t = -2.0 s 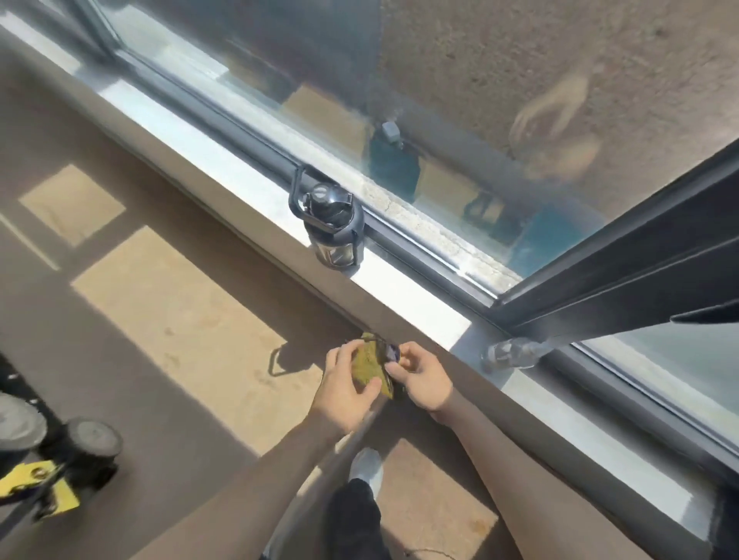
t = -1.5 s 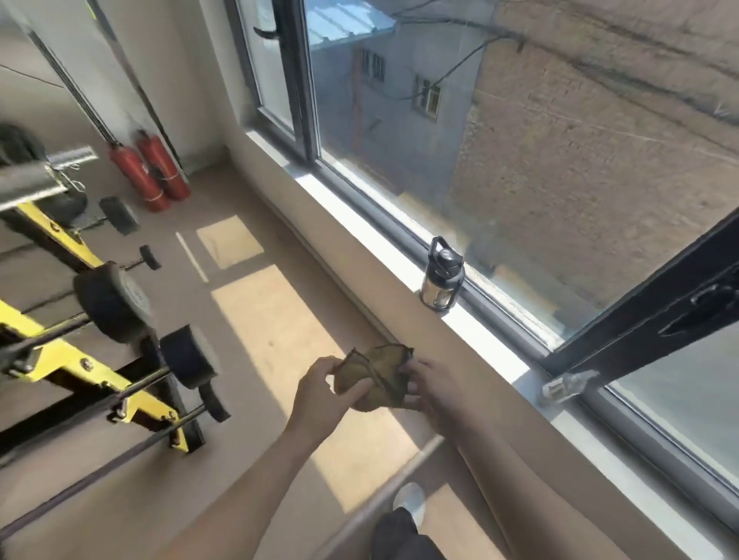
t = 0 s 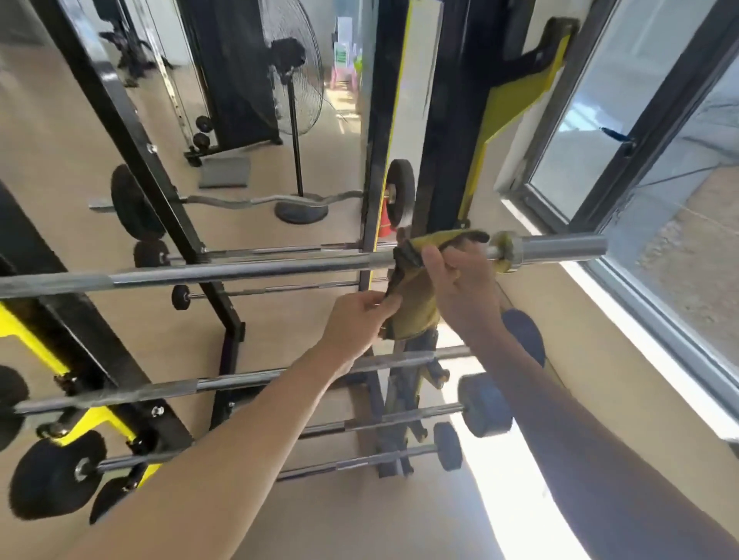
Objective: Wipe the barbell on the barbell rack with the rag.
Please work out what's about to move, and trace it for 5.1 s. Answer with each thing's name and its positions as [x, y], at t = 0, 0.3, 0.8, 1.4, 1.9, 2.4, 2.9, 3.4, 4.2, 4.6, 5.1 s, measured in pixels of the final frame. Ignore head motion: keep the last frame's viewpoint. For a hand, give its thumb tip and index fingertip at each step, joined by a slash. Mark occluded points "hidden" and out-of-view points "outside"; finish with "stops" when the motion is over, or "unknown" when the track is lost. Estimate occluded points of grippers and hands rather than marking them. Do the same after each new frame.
yellow rag with dark trim: [418, 289] [417, 258] [414, 272] [350, 278] [239, 291] [65, 302] [17, 291] [74, 357] [102, 393] [139, 388] [153, 391]
left hand: [404, 295]/[403, 304] [395, 291]/[403, 296] [407, 289]/[413, 288] [335, 294]/[339, 296] [227, 304]/[224, 301] [63, 304]/[83, 289] outside/[10, 285] [44, 378]/[80, 367] [87, 396]/[96, 386] [66, 407]/[57, 385] [134, 419]/[126, 379]
right hand: [429, 248]/[435, 280] [414, 254]/[421, 223] [416, 270]/[414, 256] [346, 277]/[351, 260] [233, 284]/[240, 268] [37, 286]/[71, 272] outside [45, 388]/[46, 372] [109, 396]/[116, 352] [87, 409]/[93, 390] [149, 397]/[155, 381]

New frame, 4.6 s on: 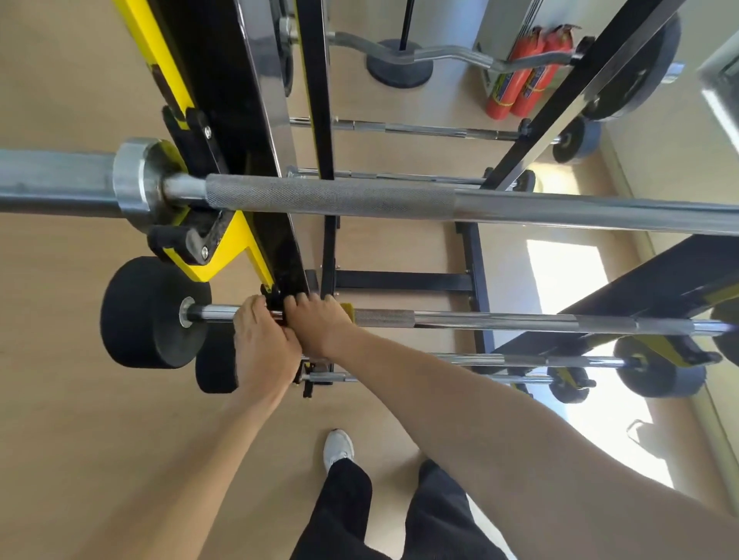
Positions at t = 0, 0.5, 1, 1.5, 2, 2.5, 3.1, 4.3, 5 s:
yellow rag with dark trim: [339, 311] [355, 316] [396, 318] [481, 321] [565, 324] [622, 329] [547, 413] [526, 364] [474, 364]
left hand: [279, 327]/[262, 299] [345, 348]/[334, 303] [389, 341]/[378, 304] [426, 347]/[403, 309] [496, 344]/[478, 309] [552, 357]/[560, 333] [574, 424]/[552, 415] [513, 387]/[518, 387] [466, 370]/[466, 346]
right hand: [292, 328]/[291, 305] [353, 323]/[356, 305] [406, 320]/[411, 309] [490, 325]/[493, 310] [572, 332]/[575, 315] [627, 356]/[630, 309] [538, 430]/[532, 422] [515, 367]/[529, 356] [464, 361]/[478, 359]

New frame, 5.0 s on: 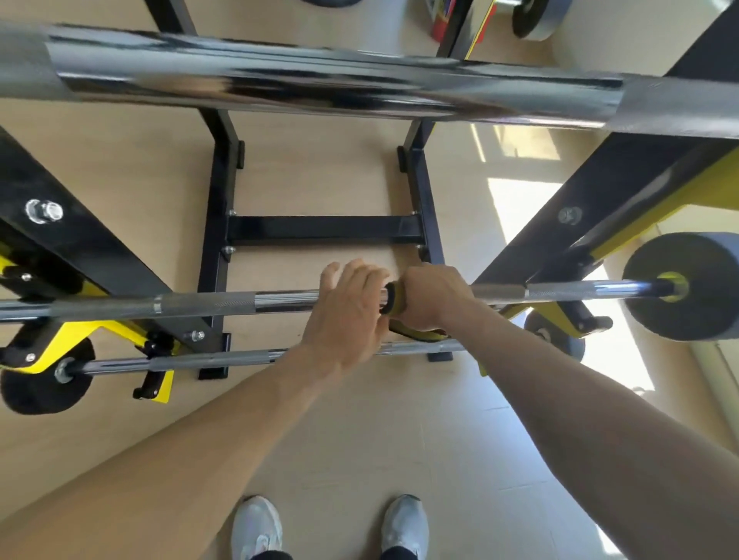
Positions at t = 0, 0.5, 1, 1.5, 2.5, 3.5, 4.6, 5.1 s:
yellow rag with dark trim: [404, 309] [327, 316] [187, 309] [80, 309] [173, 397] [228, 359] [324, 353] [381, 348]
left hand: [388, 318]/[385, 275] [195, 349]/[193, 288] [125, 352]/[122, 321] [30, 385]/[37, 381] [166, 396]/[167, 390] [214, 392]/[195, 352] [269, 379]/[247, 348] [370, 367]/[357, 348]
right hand: [387, 305]/[410, 300] [307, 307]/[331, 297] [196, 311]/[203, 301] [44, 329]/[53, 287] [177, 389]/[173, 363] [248, 360]/[244, 351] [317, 352]/[330, 344] [377, 349]/[389, 345]

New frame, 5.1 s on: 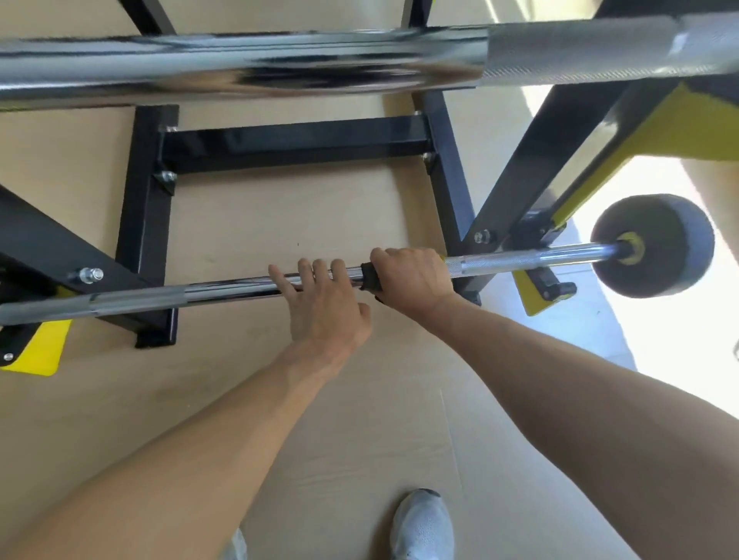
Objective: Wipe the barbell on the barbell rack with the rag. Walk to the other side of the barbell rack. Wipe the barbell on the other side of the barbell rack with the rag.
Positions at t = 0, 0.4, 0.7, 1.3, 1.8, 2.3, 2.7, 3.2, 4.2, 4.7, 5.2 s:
yellow rag with dark trim: [374, 277] [494, 263] [434, 342] hidden hidden hidden hidden hidden hidden hidden hidden
left hand: [356, 304]/[337, 278] [348, 307]/[337, 272] [355, 368]/[340, 301] unknown
right hand: [368, 280]/[386, 271] [504, 274]/[500, 256] [456, 316]/[449, 319] unknown

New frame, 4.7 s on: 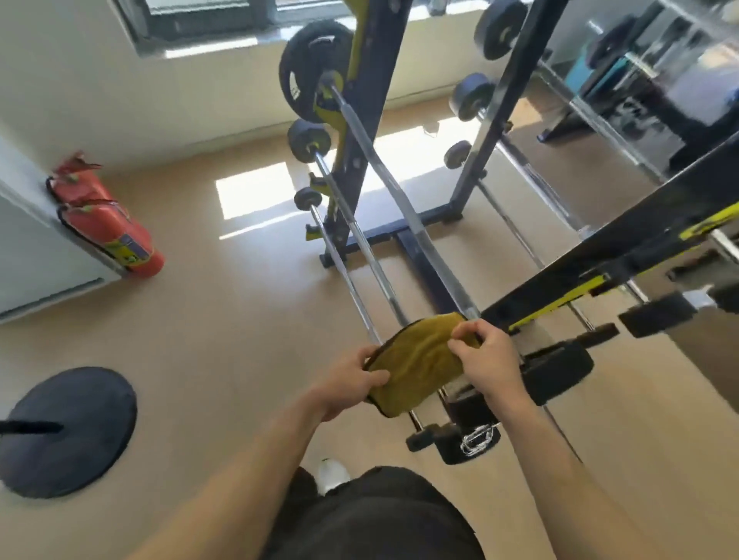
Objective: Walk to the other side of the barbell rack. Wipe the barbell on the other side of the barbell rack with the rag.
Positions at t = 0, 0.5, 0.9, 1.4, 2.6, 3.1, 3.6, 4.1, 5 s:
yellow rag with dark trim: [420, 361] [429, 292] [438, 282] [428, 275] [373, 166] [349, 124] [326, 134] [323, 178] [337, 193]
left hand: [395, 370]/[393, 349] [395, 294]/[399, 297] [423, 280]/[427, 286] [389, 228]/[389, 237] [338, 175]/[342, 182] [327, 156]/[330, 163] [311, 148]/[323, 152] [328, 191]/[325, 183] [326, 193]/[333, 188]
right hand: [449, 335]/[452, 327] [455, 287]/[473, 263] [430, 286]/[466, 267] [418, 256]/[435, 270] [367, 163]/[378, 168] [342, 122]/[358, 127] [316, 144]/[330, 126] [330, 161]/[316, 176] [331, 193]/[344, 197]

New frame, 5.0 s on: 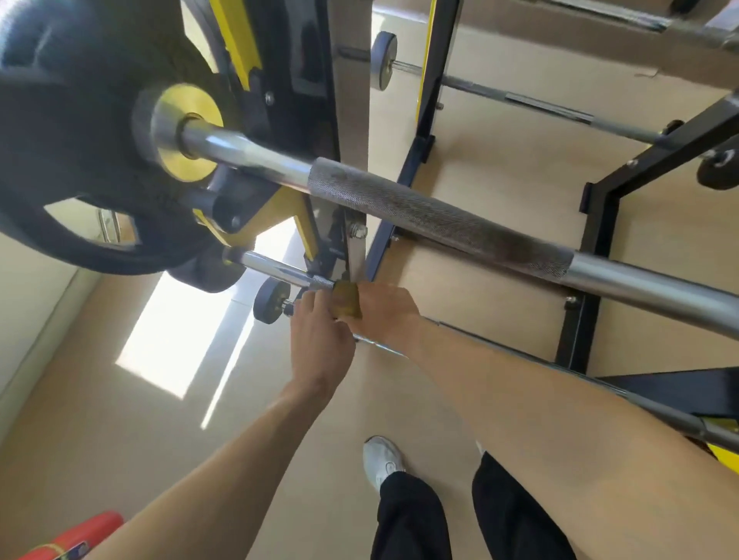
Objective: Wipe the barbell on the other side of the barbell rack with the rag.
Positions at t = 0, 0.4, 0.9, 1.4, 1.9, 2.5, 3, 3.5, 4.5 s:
yellow rag with dark trim: [346, 300] [372, 308] [404, 318] [417, 324] [476, 346] [588, 389] [692, 420] [567, 494] [550, 422]
left hand: [338, 322]/[343, 306] [382, 322]/[376, 286] [381, 325]/[386, 297] [395, 343]/[389, 303] [397, 338]/[388, 303] [432, 352]/[409, 304] [437, 350]/[411, 308] [591, 467]/[579, 472] [532, 440]/[529, 437]
right hand: [341, 311]/[359, 291] [375, 304]/[372, 282] [424, 323]/[423, 309] [412, 328]/[430, 328] [476, 350]/[487, 339] [583, 395]/[592, 379] [680, 449]/[691, 404] [568, 476]/[572, 451] [546, 430]/[562, 400]

